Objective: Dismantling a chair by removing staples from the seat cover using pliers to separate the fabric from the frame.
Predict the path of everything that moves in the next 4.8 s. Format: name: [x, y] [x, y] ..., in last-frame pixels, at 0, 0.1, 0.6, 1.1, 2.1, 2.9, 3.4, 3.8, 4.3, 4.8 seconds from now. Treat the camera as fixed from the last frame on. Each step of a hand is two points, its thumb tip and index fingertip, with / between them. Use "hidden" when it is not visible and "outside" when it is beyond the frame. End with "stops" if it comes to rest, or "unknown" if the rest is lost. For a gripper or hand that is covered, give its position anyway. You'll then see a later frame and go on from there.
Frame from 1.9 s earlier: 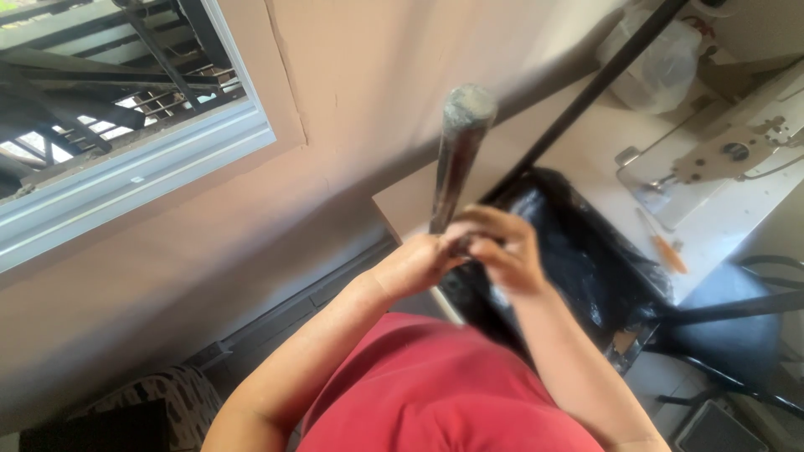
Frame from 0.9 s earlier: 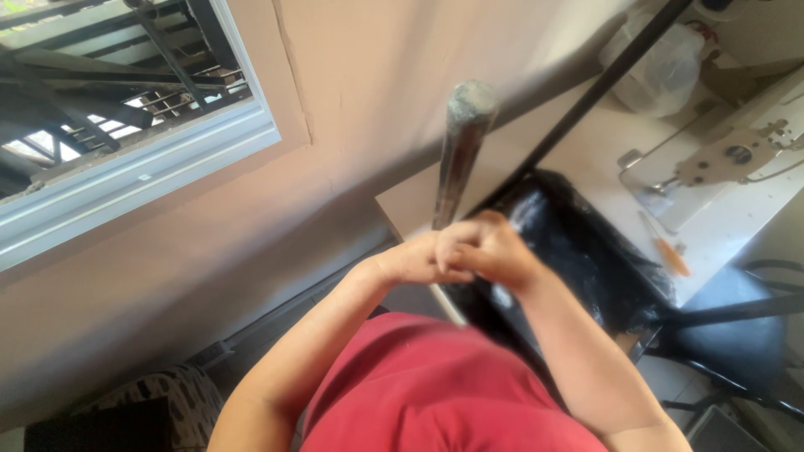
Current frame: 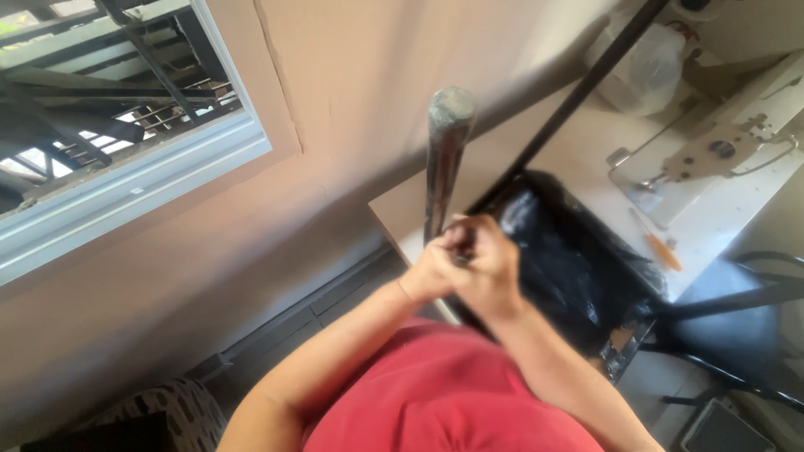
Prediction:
dark metal pliers: [462, 247] [464, 254] [465, 260] [482, 251] [466, 223] [465, 235] [461, 234] [460, 234] [464, 247] [469, 258]
left hand: [477, 244]/[476, 251] [472, 255]/[475, 254] [466, 267]/[461, 263] [478, 294]/[486, 264] [475, 249]/[463, 250] [473, 258]/[466, 250] [473, 254]/[463, 250] [465, 255]/[462, 247] [460, 270]/[461, 263] [468, 287]/[464, 251]
right hand: [437, 245]/[458, 232] [435, 254]/[454, 241] [437, 287]/[428, 267] [440, 248]/[457, 269] [445, 220]/[457, 200] [483, 234]/[482, 228] [481, 232]/[474, 228] [462, 236]/[469, 223] [468, 233]/[459, 258] [485, 259]/[452, 258]

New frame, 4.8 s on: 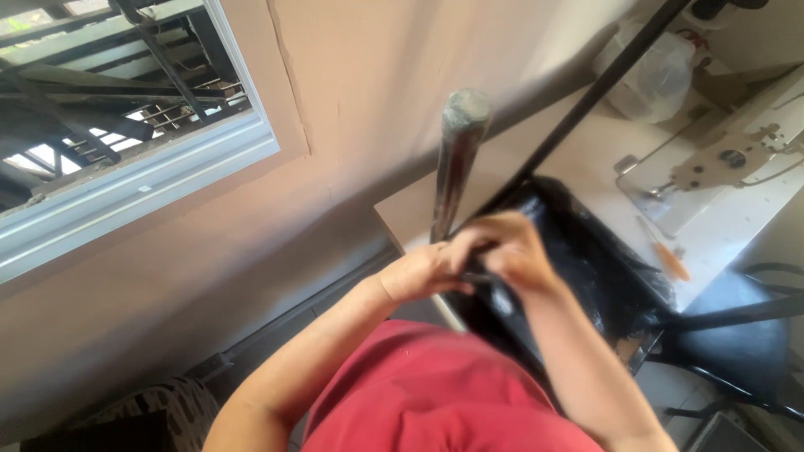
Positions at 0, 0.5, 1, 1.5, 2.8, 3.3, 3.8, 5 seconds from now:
dark metal pliers: [475, 264] [475, 265] [489, 255] [485, 255] [380, 326] [402, 305] [468, 256] [469, 250]
left hand: [472, 293]/[469, 256] [470, 290]/[461, 251] [482, 289]/[482, 268] [464, 314]/[481, 256] [387, 345]/[393, 336] [407, 309]/[414, 297] [463, 268]/[464, 251] [465, 261]/[465, 250]
right hand: [492, 265]/[457, 263] [453, 249]/[458, 266] [450, 264]/[462, 244] [483, 261]/[487, 259] [451, 263]/[459, 263] [451, 267]/[455, 262] [452, 253]/[459, 249] [466, 242]/[469, 246]

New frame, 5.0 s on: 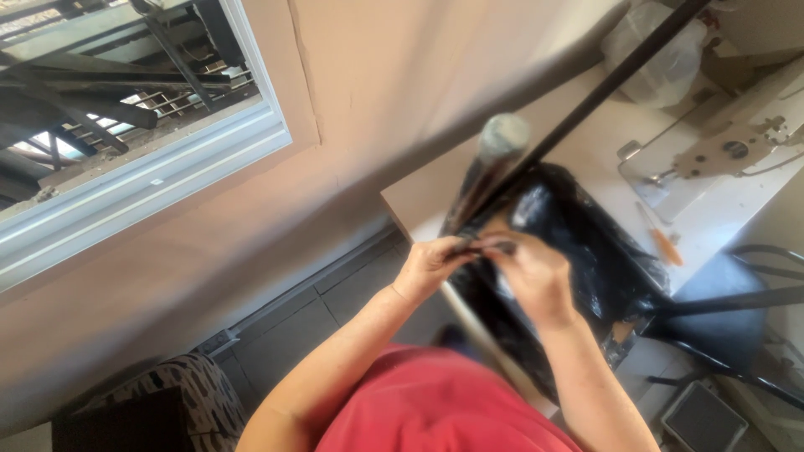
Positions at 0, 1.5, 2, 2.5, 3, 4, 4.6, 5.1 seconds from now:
dark metal pliers: [482, 247] [469, 241] [471, 242] [468, 242] [470, 241] [465, 246] [474, 252] [474, 257]
left hand: [476, 255]/[476, 244] [473, 253]/[476, 242] [470, 251]/[475, 242] [468, 252]/[473, 243] [468, 254]/[473, 243] [466, 255]/[465, 246] [461, 263]/[460, 260] [459, 277]/[462, 260]
right hand: [484, 245]/[486, 248] [476, 236]/[483, 239] [467, 244]/[474, 240] [470, 240]/[478, 244] [469, 239]/[479, 245] [453, 249]/[455, 235] [439, 276]/[446, 262] [447, 277]/[455, 273]

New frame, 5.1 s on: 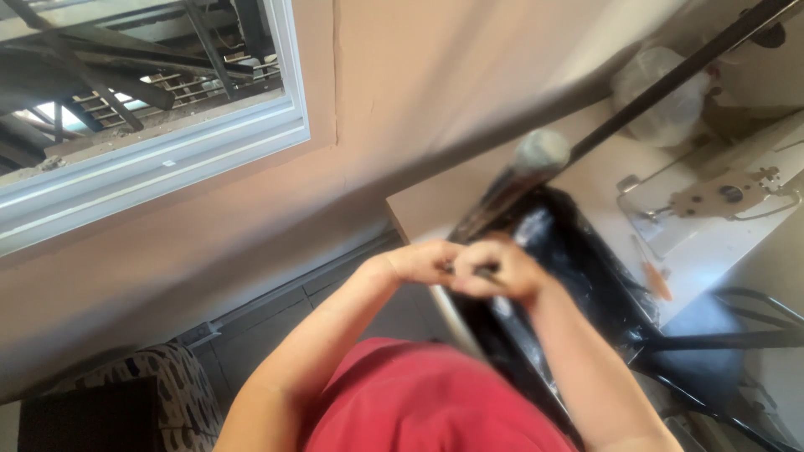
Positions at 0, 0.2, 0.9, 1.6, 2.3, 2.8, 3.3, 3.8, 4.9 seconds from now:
dark metal pliers: [480, 271] [482, 271] [482, 263] [478, 260] [483, 279] [478, 290] [496, 268] [473, 294] [480, 273]
black metal chair with torn seat cover: [553, 295] [556, 295] [551, 293] [540, 306] [549, 298] [558, 305] [556, 303] [558, 309] [560, 293]
left hand: [461, 290]/[465, 273] [465, 281]/[457, 278] [475, 287]/[473, 260] [455, 253]/[442, 231] [502, 287]/[488, 269] [471, 316]/[479, 297] [495, 331]/[479, 275] [466, 309]/[478, 273] [462, 286]/[457, 274]
right hand: [454, 288]/[461, 285] [456, 294]/[463, 289] [497, 234]/[487, 246] [451, 265]/[451, 265] [455, 265]/[487, 253] [481, 332]/[460, 316] [487, 259]/[486, 256] [450, 337]/[454, 325] [455, 304]/[470, 294]

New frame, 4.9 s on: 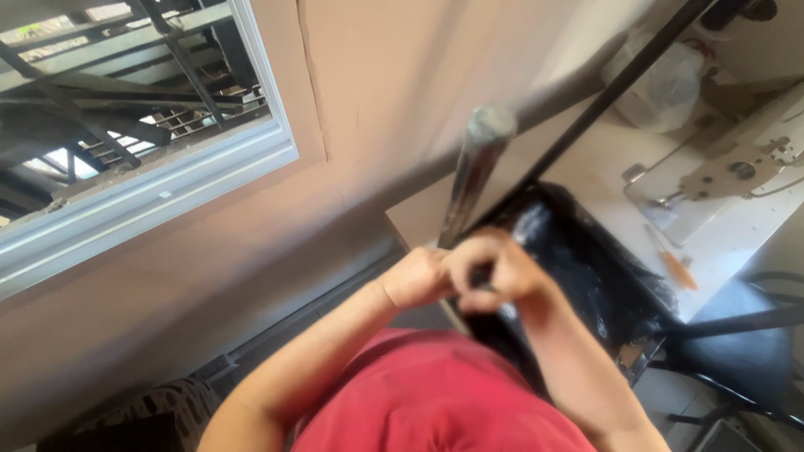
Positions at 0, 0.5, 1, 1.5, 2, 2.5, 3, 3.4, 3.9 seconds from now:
dark metal pliers: [479, 275] [472, 266] [481, 265] [488, 260] [487, 263] [473, 268] [482, 259] stops
left hand: [464, 291]/[458, 280] [470, 293]/[476, 264] [485, 283]/[470, 259] [491, 286]/[476, 261] [500, 294]/[479, 257] [485, 294]/[482, 261] [485, 273]/[473, 253] [494, 282]/[466, 263] [494, 280]/[475, 261]
right hand: [452, 307]/[466, 295] [480, 276]/[491, 275] [502, 245]/[478, 237] [519, 288]/[496, 274] [506, 236]/[503, 257] [489, 264]/[481, 253] [494, 240]/[480, 233] [503, 229]/[476, 227] [517, 209]/[506, 250]

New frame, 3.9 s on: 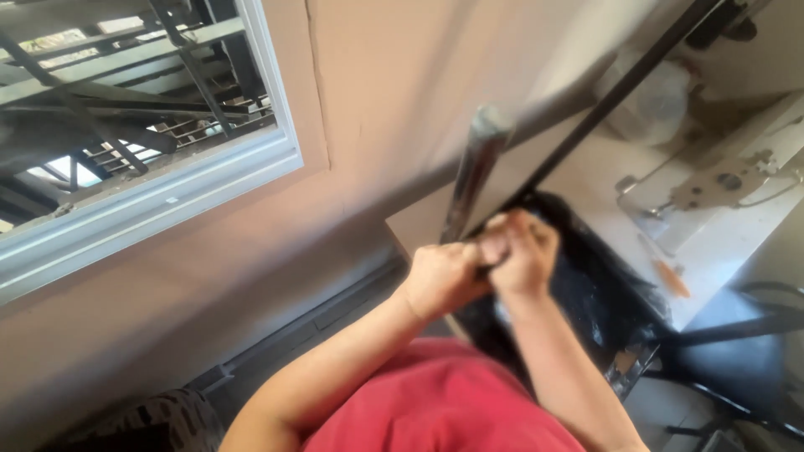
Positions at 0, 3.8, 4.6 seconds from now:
dark metal pliers: [487, 261] [405, 382] [611, 438]
left hand: [492, 282]/[474, 264] [397, 361]/[406, 364] [625, 447]/[643, 435]
right hand: [515, 212]/[504, 252] [618, 280]/[640, 266] outside

